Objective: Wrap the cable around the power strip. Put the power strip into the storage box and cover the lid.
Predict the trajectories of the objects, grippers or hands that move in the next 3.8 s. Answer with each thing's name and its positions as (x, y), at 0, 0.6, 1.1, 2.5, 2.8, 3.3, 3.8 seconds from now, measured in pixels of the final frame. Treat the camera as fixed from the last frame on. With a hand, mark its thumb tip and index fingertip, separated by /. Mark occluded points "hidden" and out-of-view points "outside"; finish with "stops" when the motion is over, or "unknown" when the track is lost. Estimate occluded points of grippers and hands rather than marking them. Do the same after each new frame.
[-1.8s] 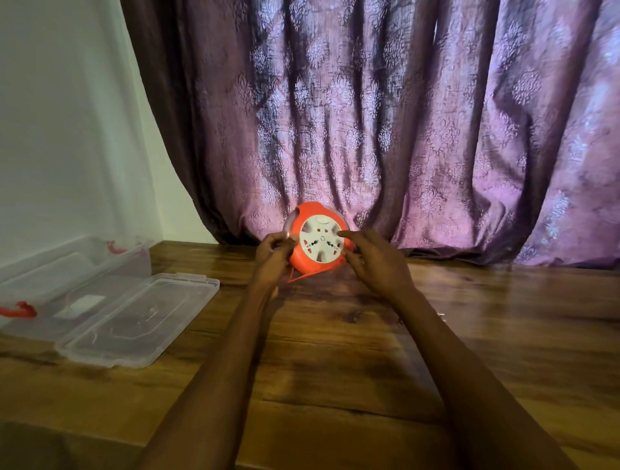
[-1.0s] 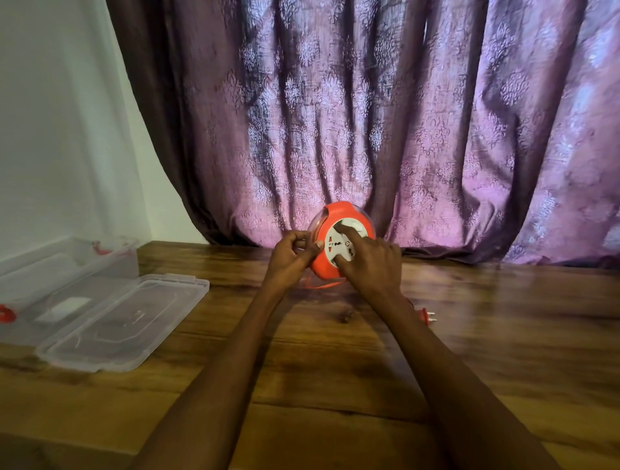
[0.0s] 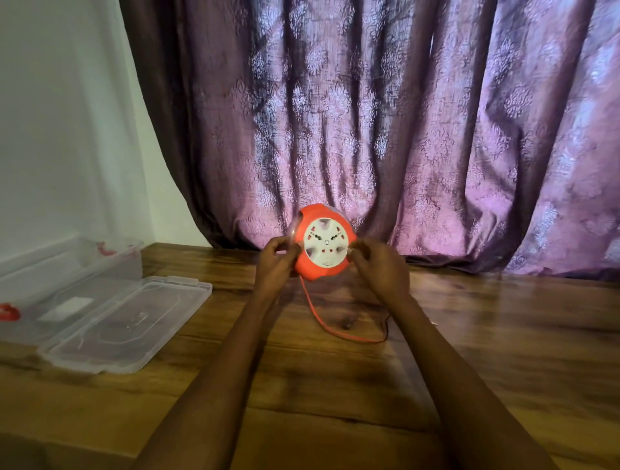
round orange and white power strip reel with cable: (325, 241) (333, 256) (339, 253) (336, 264) (337, 263) (340, 286) (331, 281)
left hand: (303, 245)/(296, 245) (314, 253)/(307, 252) (317, 253)/(310, 249) (322, 256)/(312, 254) (320, 256)/(312, 254) (319, 261)/(323, 265) (279, 242)/(284, 248)
right hand: (350, 252)/(351, 251) (338, 275)/(329, 250) (348, 247)/(350, 264) (328, 280)/(336, 247) (327, 277)/(337, 245) (350, 263)/(350, 254) (342, 262)/(349, 278)

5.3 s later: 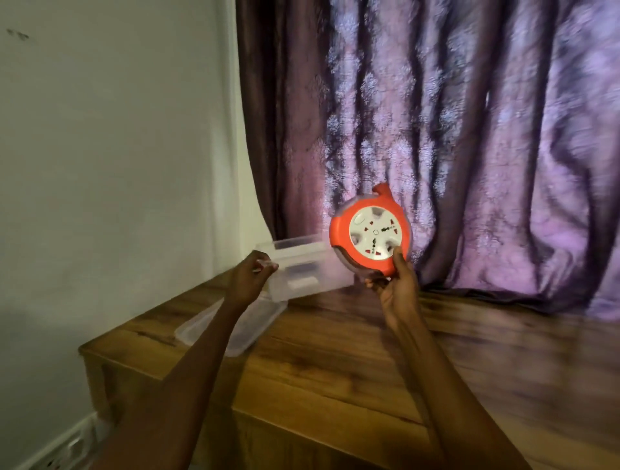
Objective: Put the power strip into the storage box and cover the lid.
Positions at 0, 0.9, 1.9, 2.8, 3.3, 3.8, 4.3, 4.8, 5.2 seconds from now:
round orange and white power strip reel with cable: (373, 234) (407, 282) (419, 303) (412, 321) stops
clear plastic storage box with red latches: (306, 267) (409, 322) stops
clear plastic lid: (232, 321) (232, 321) (232, 321) (232, 321) (247, 298) (384, 255) (425, 242) (412, 293) (409, 297)
left hand: (277, 265)/(272, 266) (362, 314)/(351, 282) (365, 314)/(361, 288) (315, 306)/(302, 296) (285, 305)/(275, 297) (389, 277)/(391, 264) (362, 234)/(359, 222) (355, 274)/(354, 283) (353, 280)/(355, 285)
right hand: (392, 250)/(386, 246) (424, 272)/(426, 278) (433, 287)/(435, 290) (421, 280)/(419, 285) (393, 266)/(382, 260) (447, 273)/(432, 255) (489, 254)/(491, 245) (480, 290)/(478, 296) (471, 303)/(467, 310)

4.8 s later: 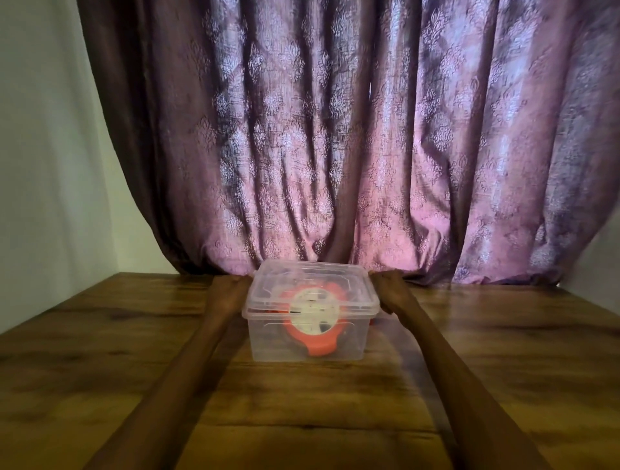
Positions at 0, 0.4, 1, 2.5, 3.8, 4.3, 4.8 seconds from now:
round orange and white power strip reel with cable: (314, 316) (314, 316) (314, 316) (313, 316) (52, 314) (9, 312) (13, 316)
clear plastic storage box with red latches: (309, 324) (309, 324) (309, 324) (307, 327) (41, 333) outside (2, 330)
clear plastic lid: (311, 287) (309, 292) (310, 293) (307, 292) (40, 301) outside outside
left hand: (252, 274)/(250, 284) (249, 281)/(253, 286) (251, 287)/(261, 294) (263, 301)/(271, 283) (35, 342)/(18, 315) outside outside
right hand: (372, 276)/(370, 282) (365, 289)/(362, 297) (364, 283)/(361, 300) (357, 295)/(353, 277) (99, 308)/(104, 283) (51, 308)/(68, 279) (94, 315)/(109, 282)

